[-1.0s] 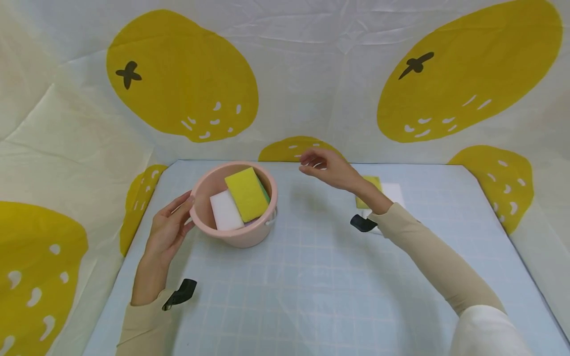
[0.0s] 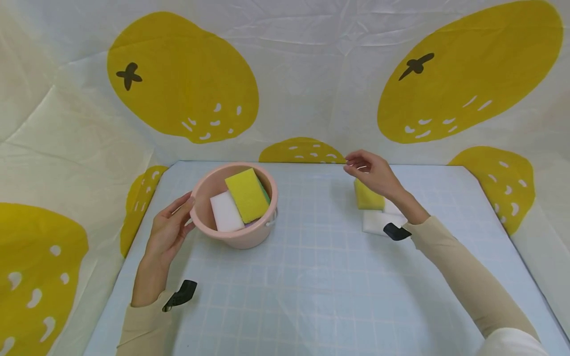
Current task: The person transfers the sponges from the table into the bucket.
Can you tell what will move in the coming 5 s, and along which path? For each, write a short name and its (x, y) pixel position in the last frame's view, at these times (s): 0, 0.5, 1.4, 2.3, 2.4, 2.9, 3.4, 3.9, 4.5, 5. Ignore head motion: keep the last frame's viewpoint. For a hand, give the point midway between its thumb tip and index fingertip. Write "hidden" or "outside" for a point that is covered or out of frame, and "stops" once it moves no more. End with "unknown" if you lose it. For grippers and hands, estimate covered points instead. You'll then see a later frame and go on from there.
yellow sponge: (369, 195) (369, 195) (369, 195) (367, 194) (367, 194) (361, 192) (354, 186) (339, 179) (309, 172) (282, 169)
right hand: (346, 164) (366, 170) (375, 183) (374, 183) (374, 181) (370, 179) (365, 172) (351, 163) (324, 155) (297, 153)

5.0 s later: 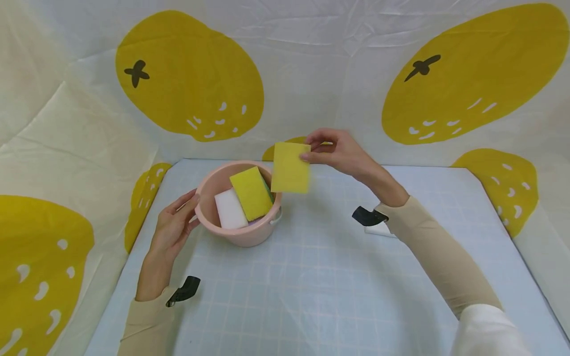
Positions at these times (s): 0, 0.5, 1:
yellow sponge: (291, 167) (262, 176) (236, 190)
right hand: (303, 152) (271, 159) (241, 173)

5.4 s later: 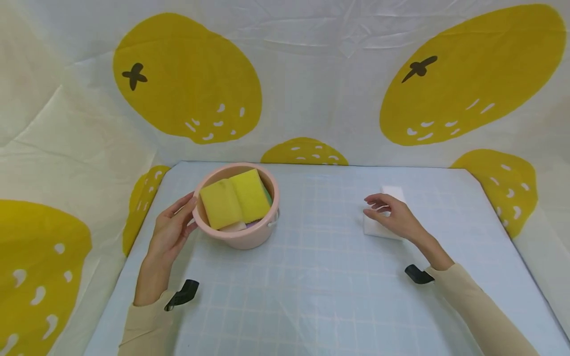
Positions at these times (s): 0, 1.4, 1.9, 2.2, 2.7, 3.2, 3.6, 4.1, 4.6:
white sponge: (382, 225) (382, 230) (373, 219) (366, 214) (355, 203) (339, 195) (323, 186) (300, 179) (272, 177)
right hand: (367, 207) (375, 218) (371, 205) (368, 198) (358, 186) (343, 177) (328, 166) (304, 158) (274, 156)

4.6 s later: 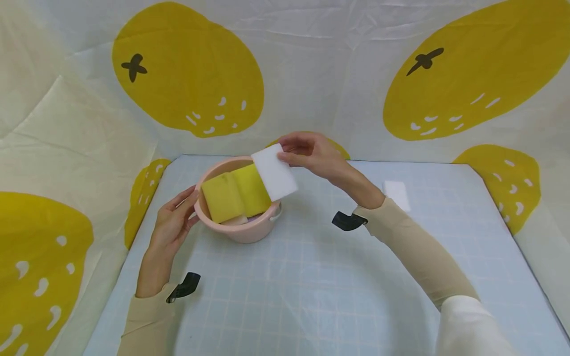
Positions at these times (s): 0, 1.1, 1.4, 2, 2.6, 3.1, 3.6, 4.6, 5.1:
white sponge: (274, 172) (251, 189) stops
right hand: (277, 151) (251, 171) (258, 171) (289, 168) (321, 167) (346, 167) (368, 169) (397, 176) (400, 185)

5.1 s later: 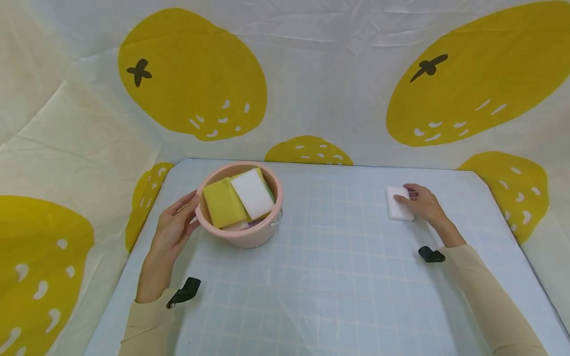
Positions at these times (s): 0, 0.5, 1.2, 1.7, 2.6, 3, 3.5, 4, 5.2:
white sponge: (399, 204) (397, 205) (389, 193) (376, 186) (337, 181) (318, 176) (284, 175) (256, 185) (252, 195)
right hand: (403, 191) (404, 189) (400, 177) (387, 171) (346, 163) (327, 158) (291, 158) (260, 167) (264, 178)

